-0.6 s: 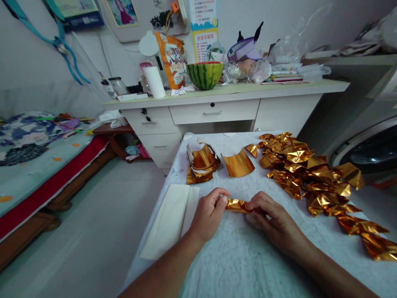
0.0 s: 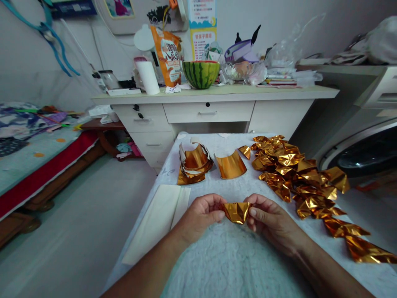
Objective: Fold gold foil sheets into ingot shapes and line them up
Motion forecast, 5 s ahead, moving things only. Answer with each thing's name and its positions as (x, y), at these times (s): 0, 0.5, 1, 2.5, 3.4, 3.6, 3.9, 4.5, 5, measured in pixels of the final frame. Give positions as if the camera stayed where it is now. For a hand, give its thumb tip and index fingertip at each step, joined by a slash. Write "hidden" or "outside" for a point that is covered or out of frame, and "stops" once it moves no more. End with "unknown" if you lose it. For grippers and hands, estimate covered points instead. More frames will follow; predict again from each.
left hand: (228, 215)/(227, 208) (225, 212)/(221, 208) (227, 209)/(221, 207) (232, 216)/(225, 211) (228, 211)/(222, 208) (228, 212)/(222, 209) (229, 211)/(223, 209) (227, 213)/(228, 214) (231, 227)/(235, 214)
right hand: (249, 208)/(248, 210) (251, 213)/(246, 206) (247, 215)/(244, 200) (246, 217)/(242, 201) (248, 206)/(243, 202) (247, 210)/(246, 209) (248, 212)/(249, 212) (251, 202)/(245, 198) (247, 202)/(250, 206)

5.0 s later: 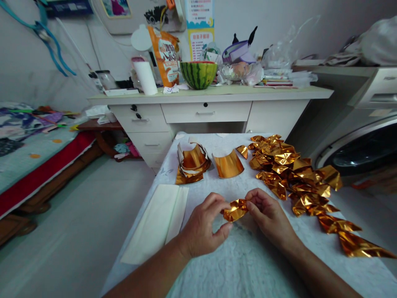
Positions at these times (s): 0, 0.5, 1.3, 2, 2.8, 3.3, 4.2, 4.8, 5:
folded gold foil ingot: (236, 210) (231, 207) (229, 211) (231, 212) (231, 210) (234, 205) (260, 176) (304, 153) (311, 158)
left hand: (229, 225)/(233, 212) (221, 207)/(224, 207) (222, 205)/(225, 210) (223, 207)/(227, 204) (223, 206)/(226, 206) (223, 205)/(227, 201) (225, 207)/(227, 200) (227, 212)/(229, 204) (227, 214)/(230, 205)
right hand: (244, 200)/(247, 205) (240, 205)/(242, 210) (238, 209)/(240, 214) (239, 208)/(241, 213) (240, 211)/(237, 205) (245, 204)/(247, 208) (270, 182)/(273, 183) (296, 171)/(305, 165) (284, 174)/(286, 171)

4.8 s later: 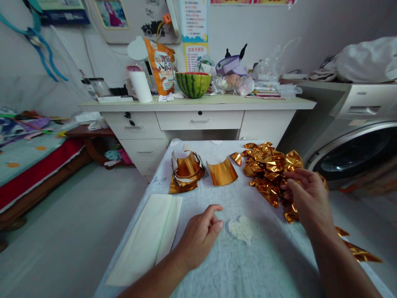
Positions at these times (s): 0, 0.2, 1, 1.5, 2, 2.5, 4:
gold foil sheet: (222, 173) (222, 173) (222, 173) (222, 173) (223, 172) (227, 168) (222, 202)
left hand: (221, 222)/(223, 214) (221, 224)/(224, 214) (219, 227)/(225, 218) (219, 226)/(226, 219) (219, 227)/(226, 221) (220, 226)/(226, 221) (206, 204)/(208, 197)
right hand: (286, 179)/(294, 172) (275, 181)/(277, 179) (245, 204)/(241, 203) (234, 178)/(240, 173) (238, 171)/(238, 177) (248, 166)/(245, 169) (252, 202)/(252, 205)

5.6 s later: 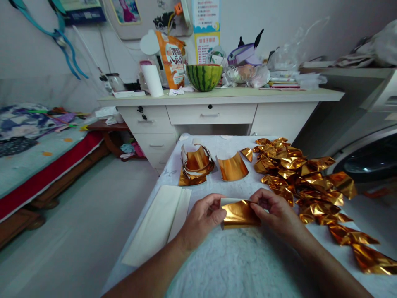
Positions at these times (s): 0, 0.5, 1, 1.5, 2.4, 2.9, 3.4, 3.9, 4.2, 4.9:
gold foil sheet: (239, 214) (238, 214) (239, 216) (238, 215) (238, 215) (238, 215) (237, 220) (235, 219) (234, 220) (232, 221)
left hand: (227, 211)/(230, 203) (224, 207)/(220, 212) (226, 206)/(220, 214) (223, 203)/(220, 210) (222, 203)/(221, 210) (221, 203)/(221, 211) (220, 208)/(220, 217) (218, 211)/(218, 216) (217, 210)/(220, 203) (230, 229)/(229, 219)
right hand: (249, 205)/(255, 209) (247, 207)/(246, 194) (248, 204)/(252, 210) (249, 205)/(253, 211) (248, 205)/(252, 211) (248, 205)/(252, 211) (245, 208)/(248, 209) (246, 209)/(248, 203) (247, 209)/(249, 202) (236, 216)/(238, 216)

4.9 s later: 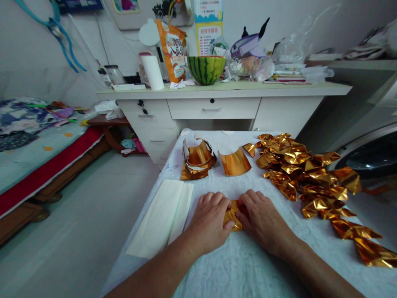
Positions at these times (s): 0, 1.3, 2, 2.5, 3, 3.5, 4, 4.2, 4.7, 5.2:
left hand: (232, 222)/(231, 213) (228, 218)/(233, 219) (223, 229)/(230, 223) (220, 230)/(229, 222) (219, 230)/(230, 224) (234, 239)/(230, 226) (233, 231)/(235, 231) (232, 222)/(232, 230) (229, 220)/(229, 226) (225, 217)/(225, 222)
right hand: (238, 210)/(240, 210) (238, 210)/(240, 209) (231, 224)/(240, 211) (248, 221)/(238, 194) (263, 218)/(250, 191) (249, 228)/(247, 229) (248, 225)/(246, 229) (256, 224)/(250, 228) (250, 216)/(252, 225) (250, 212)/(252, 219)

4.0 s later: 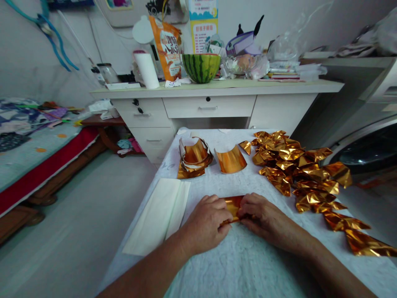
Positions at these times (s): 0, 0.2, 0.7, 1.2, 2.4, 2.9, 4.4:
left hand: (229, 227)/(231, 227) (229, 219)/(228, 226) (225, 216)/(226, 222) (222, 213)/(222, 219) (219, 212)/(217, 217) (220, 209)/(218, 215) (219, 212)/(221, 215)
right hand: (243, 220)/(241, 225) (251, 220)/(246, 223) (246, 212)/(248, 220) (246, 208)/(247, 215) (247, 208)/(248, 213) (246, 206)/(246, 212) (233, 209)/(238, 211)

